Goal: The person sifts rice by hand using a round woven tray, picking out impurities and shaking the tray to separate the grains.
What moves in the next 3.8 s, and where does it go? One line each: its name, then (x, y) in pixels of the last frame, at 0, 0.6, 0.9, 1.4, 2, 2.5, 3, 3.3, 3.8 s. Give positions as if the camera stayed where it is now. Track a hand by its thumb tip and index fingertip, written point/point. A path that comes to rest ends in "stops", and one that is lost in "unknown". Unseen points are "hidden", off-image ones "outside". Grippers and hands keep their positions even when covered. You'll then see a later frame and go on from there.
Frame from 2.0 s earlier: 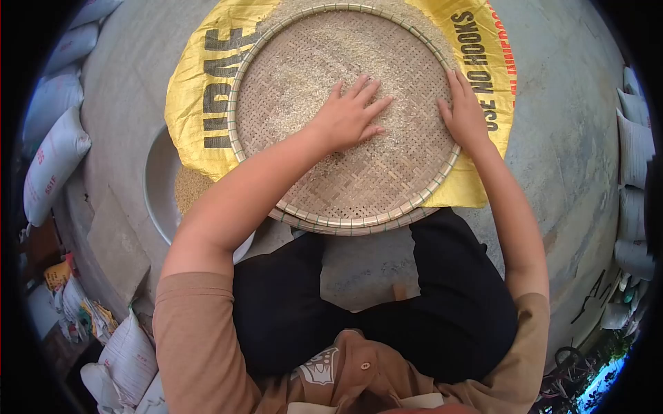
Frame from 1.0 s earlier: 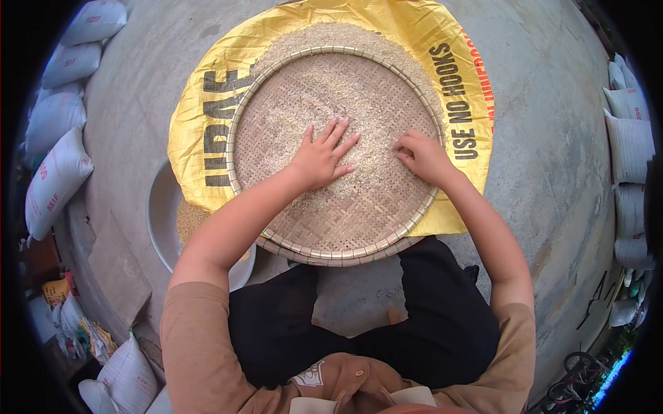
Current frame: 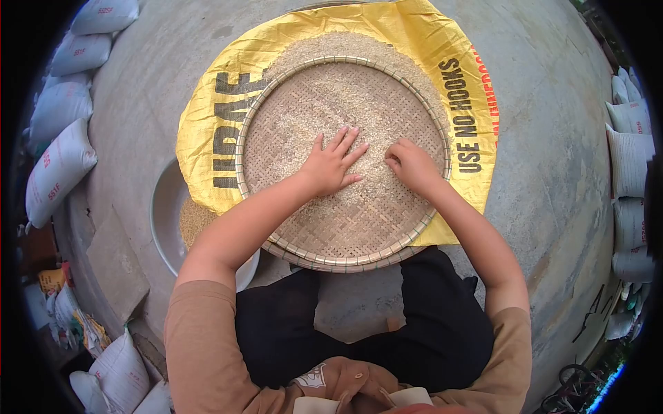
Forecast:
right hand: (389, 162)/(392, 158) (400, 150)/(399, 151) (391, 153)/(385, 149) (430, 145)/(435, 125) (430, 146)/(439, 121) unknown

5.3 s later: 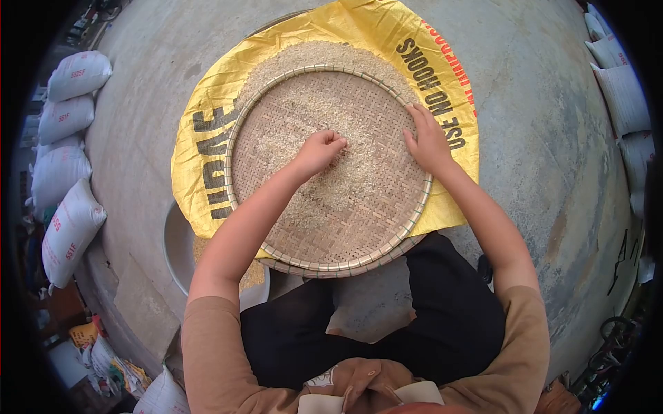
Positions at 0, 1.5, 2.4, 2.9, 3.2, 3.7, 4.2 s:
left hand: (345, 142)/(343, 148) (343, 151)/(336, 149) (336, 130)/(328, 142) (358, 144)/(353, 150) (358, 153)/(353, 148) (363, 156)/(358, 152) (367, 156)/(361, 150)

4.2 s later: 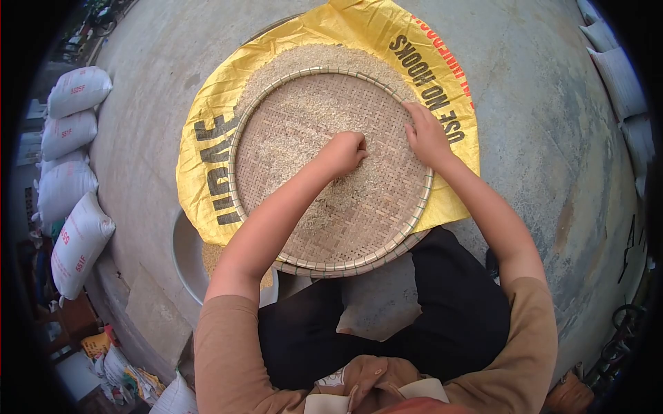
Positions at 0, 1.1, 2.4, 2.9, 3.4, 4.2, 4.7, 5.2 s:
left hand: (367, 155)/(361, 149) (358, 142)/(350, 138) (343, 122)/(345, 144) (360, 136)/(354, 131) (359, 136)/(353, 136) (360, 123)/(358, 142) (358, 154)/(353, 149) (359, 155)/(355, 151)

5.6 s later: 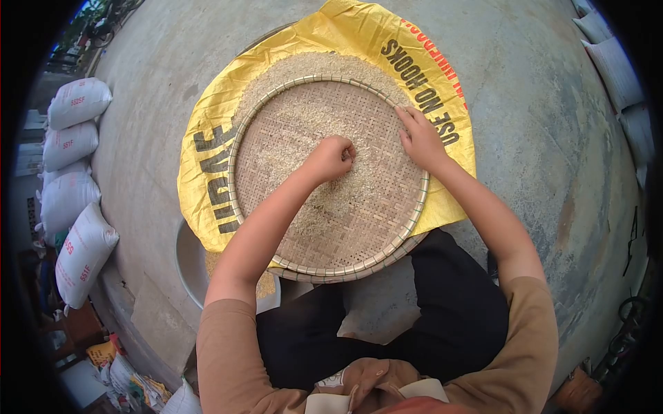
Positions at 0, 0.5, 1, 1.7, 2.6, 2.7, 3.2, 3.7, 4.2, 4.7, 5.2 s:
left hand: (351, 161)/(350, 156) (355, 163)/(351, 160) (351, 138)/(347, 148) (356, 137)/(348, 153) (372, 155)/(368, 151) (373, 152)/(368, 151) (351, 132)/(357, 142) (355, 131)/(351, 127) (360, 130)/(356, 127) (352, 119)/(349, 130) (360, 132)/(360, 146)

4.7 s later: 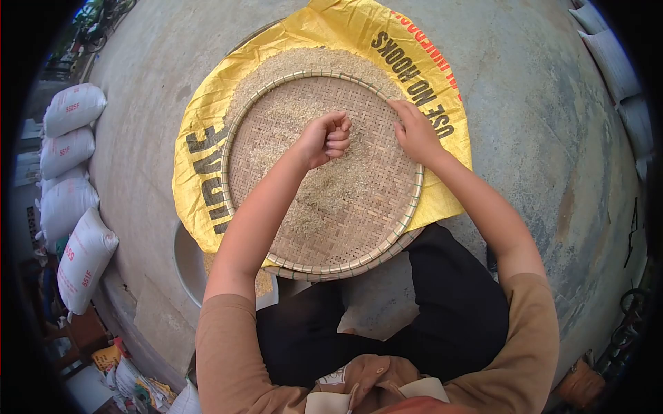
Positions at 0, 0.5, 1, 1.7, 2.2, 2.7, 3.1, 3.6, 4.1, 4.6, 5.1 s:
yellow printed woven sack: (209, 176) (209, 176) (209, 176) (209, 184) (208, 192) (208, 192) (207, 192) (205, 194) stops
left hand: (342, 114)/(339, 125) (351, 127)/(351, 141) (281, 173)/(275, 198) (251, 252)/(225, 247) (255, 242)/(224, 240) (255, 242)/(224, 239) (255, 241)/(224, 239) (256, 241)/(224, 239) (258, 240)/(223, 239) (236, 220)/(193, 218) (240, 223)/(216, 215)

